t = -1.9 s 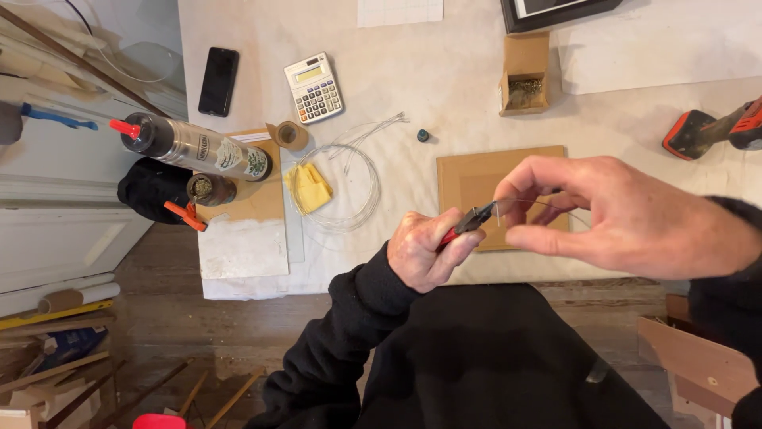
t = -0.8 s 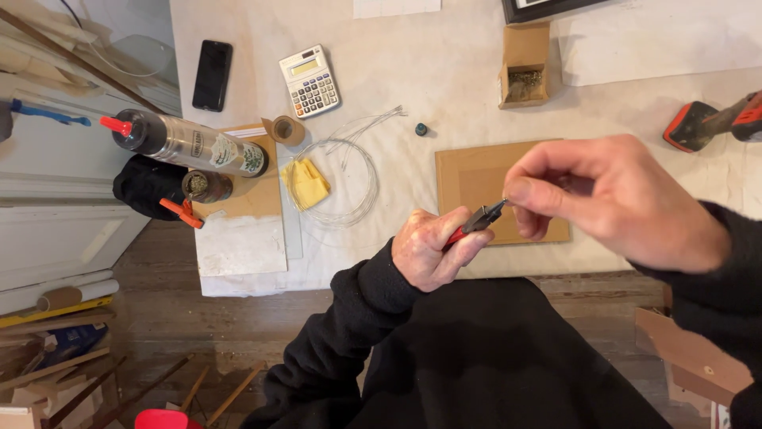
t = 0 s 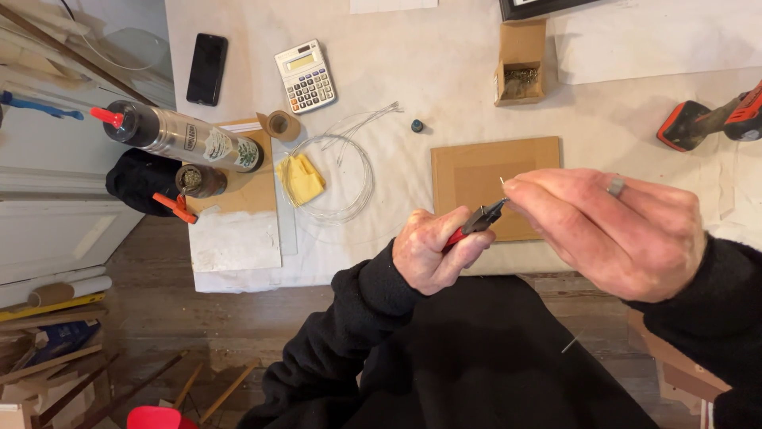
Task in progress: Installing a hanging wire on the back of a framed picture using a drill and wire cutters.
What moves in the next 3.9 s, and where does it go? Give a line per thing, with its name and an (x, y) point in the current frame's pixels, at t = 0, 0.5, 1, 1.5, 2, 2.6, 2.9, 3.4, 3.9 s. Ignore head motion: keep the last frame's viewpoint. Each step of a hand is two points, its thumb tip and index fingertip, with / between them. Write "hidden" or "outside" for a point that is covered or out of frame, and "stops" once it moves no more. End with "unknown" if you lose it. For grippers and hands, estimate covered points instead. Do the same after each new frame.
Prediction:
single length of hanging wire: (505, 195) (571, 217) (506, 211) (511, 199) (511, 199) (513, 202) (576, 212) (612, 244) (517, 192)
right hand: (531, 196)/(519, 177) (526, 247)/(516, 228) (517, 231)/(521, 198) (519, 206)/(514, 195) (528, 204)/(521, 179) (525, 209)/(515, 211) (513, 224)/(520, 187) (526, 200)/(519, 206) (537, 198)/(525, 173)

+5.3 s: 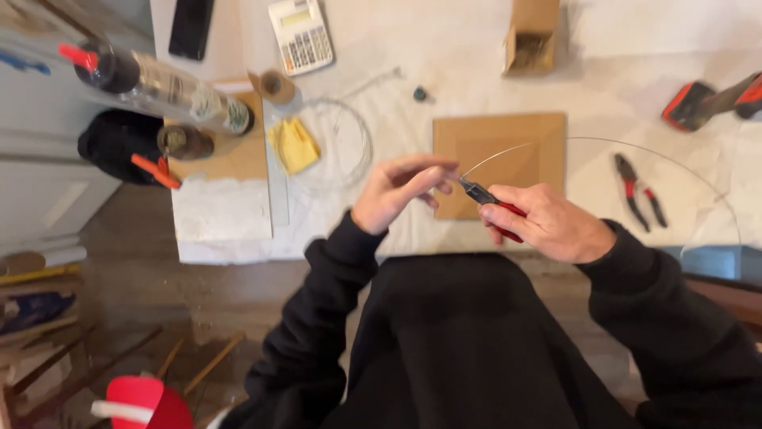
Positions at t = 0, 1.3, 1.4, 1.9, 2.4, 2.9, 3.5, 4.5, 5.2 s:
small red-handled needle-nose pliers: (487, 200) (516, 211) (519, 213) (520, 219) (526, 220) (533, 230) (531, 232) (544, 218) (407, 256)
single length of hanging wire: (613, 142) (455, 159) (462, 154) (467, 156) (473, 167) (482, 141) (539, 139) (514, 128) (343, 230)
left hand: (435, 172)/(457, 168) (490, 204)/(493, 197) (493, 204)/(496, 197) (500, 210)/(502, 203) (513, 217)/(502, 204) (521, 227)/(513, 199) (525, 235)/(522, 207) (490, 219)/(498, 214) (383, 271)/(384, 260)
right hand: (485, 210)/(494, 227) (515, 225)/(517, 204) (518, 227)/(519, 206) (523, 234)/(526, 218) (526, 235)/(538, 234) (536, 243)/(543, 230) (524, 239)/(531, 233) (521, 227)/(511, 217) (388, 271)/(390, 263)

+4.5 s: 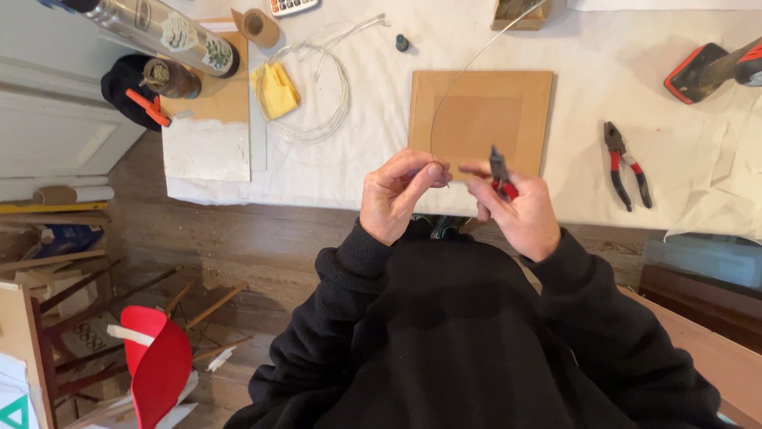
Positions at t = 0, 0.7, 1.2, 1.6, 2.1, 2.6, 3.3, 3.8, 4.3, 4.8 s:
small red-handled needle-nose pliers: (501, 178) (362, 205) (257, 221) (253, 213) (229, 164) (250, 146) (343, 168) stops
large black and red cutting pliers: (623, 162) (623, 162) (623, 162) (623, 162) (623, 162) (623, 162) (623, 162) (606, 146) (543, 152) (560, 138)
single length of hanging wire: (464, 69) (299, 173) (227, 188) (228, 179) (181, 186) (177, 166) (314, 76) (521, 65) (628, 101) (636, 82)
left hand: (432, 169)/(442, 165) (337, 219)/(340, 209) (256, 235)/(262, 228) (237, 231)/(236, 226) (216, 239)/(216, 235) (211, 233)/(212, 229) (298, 165)/(301, 157) (442, 158)/(447, 152) (491, 164)/(494, 161) (484, 150)/(483, 143)
right hand: (469, 183)/(462, 172) (334, 217)/(338, 210) (230, 233)/(234, 226) (231, 226)/(238, 226) (215, 177)/(222, 177) (232, 160)/(242, 160) (468, 159)/(481, 138) (597, 146)/(604, 138) (506, 150)/(520, 134) (509, 119)/(531, 105)

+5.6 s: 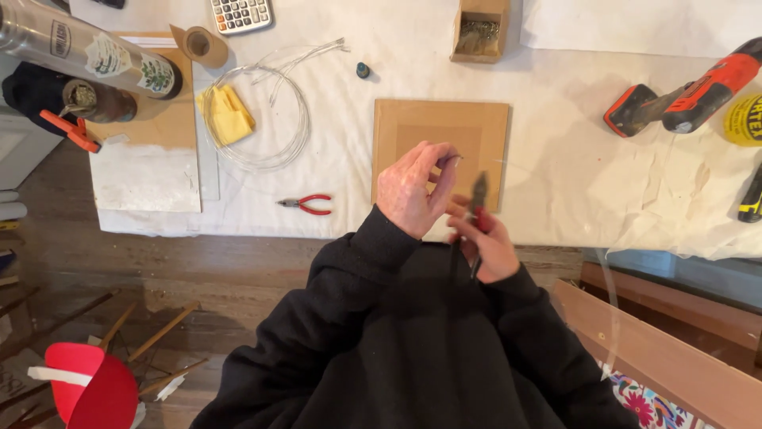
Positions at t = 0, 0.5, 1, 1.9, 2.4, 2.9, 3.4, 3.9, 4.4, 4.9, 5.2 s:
large black and red cutting pliers: (479, 218) (504, 174) (511, 155) (515, 160) (518, 166) (518, 169) (516, 173) (548, 191) (569, 173) (558, 178) (558, 178)
single length of hanging wire: (571, 203) (622, 243) (629, 234) (645, 231) (649, 228) (643, 242) (664, 210) (566, 167) (530, 202) (411, 167) (388, 184)
left hand: (454, 162)/(455, 152) (483, 174)/(482, 164) (488, 180)/(484, 171) (495, 186)/(495, 170) (502, 193)/(502, 177) (502, 196)/(505, 183) (505, 188)/(506, 182) (430, 170)/(426, 159) (397, 175)/(392, 170) (386, 176)/(380, 170) (370, 186)/(367, 180)
right hand: (455, 220)/(455, 200) (487, 171)/(490, 155) (498, 135)/(512, 116) (485, 127)/(510, 125) (473, 134)/(506, 132) (475, 138)/(506, 137) (487, 128)/(508, 149) (534, 195)/(549, 198) (552, 175)/(570, 160) (431, 165)/(421, 166) (410, 190)/(398, 182)

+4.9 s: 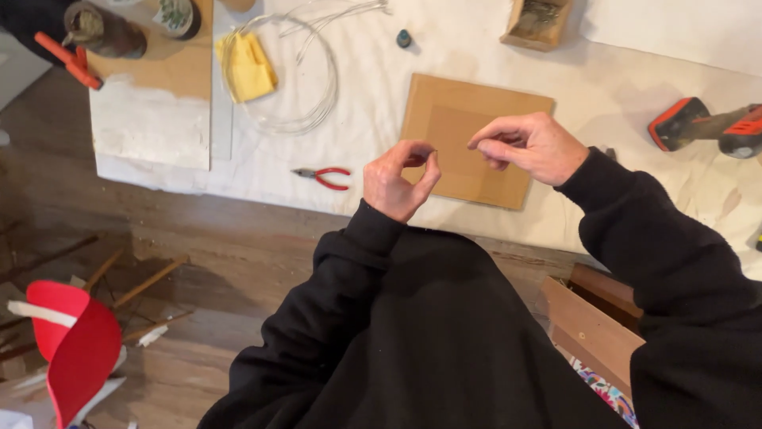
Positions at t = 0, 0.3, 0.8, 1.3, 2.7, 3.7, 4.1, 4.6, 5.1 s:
single length of hanging wire: (462, 149) (431, 163) (471, 170) (474, 169) (475, 171) (469, 177) (468, 181) stops
left hand: (434, 155)/(429, 149) (411, 163)/(409, 157) (387, 171)/(384, 165) (392, 167)/(387, 167) stops
right hand: (484, 149)/(471, 149) (455, 174)/(443, 163) (424, 175)/(418, 173) (426, 178)/(421, 173) (425, 178)/(423, 173) (539, 191)/(537, 186) stops

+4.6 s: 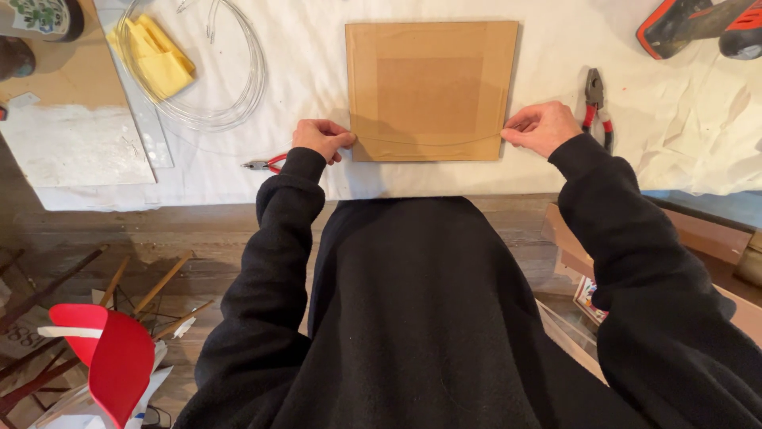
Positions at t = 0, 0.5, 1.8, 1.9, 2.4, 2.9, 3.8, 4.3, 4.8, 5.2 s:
small red-handled needle-nose pliers: (268, 163) (268, 163) (268, 163) (268, 163) (268, 163) (268, 163) (268, 163) (268, 163) (268, 163) (278, 189)
single length of hanging wire: (431, 144) (428, 145) (433, 144) (430, 143) (429, 148) (430, 148) (429, 146) (470, 110) (290, 135) (117, 222)
left hand: (350, 136)/(346, 140) (349, 137)/(345, 140) (351, 138)/(347, 139) (351, 138)/(346, 139) (350, 138)/(345, 138) (350, 137)/(346, 139) (350, 138)/(345, 139) (374, 153)/(369, 154) (307, 197)/(299, 172) (199, 260)/(187, 248)
right hand: (506, 134)/(509, 130) (505, 135)/(509, 131) (511, 132)/(511, 129) (512, 132)/(510, 129) (508, 132)/(508, 131) (506, 134)/(509, 133) (503, 134)/(510, 135) (517, 85)/(531, 85) (332, 207)/(324, 200) (278, 222)/(270, 199)

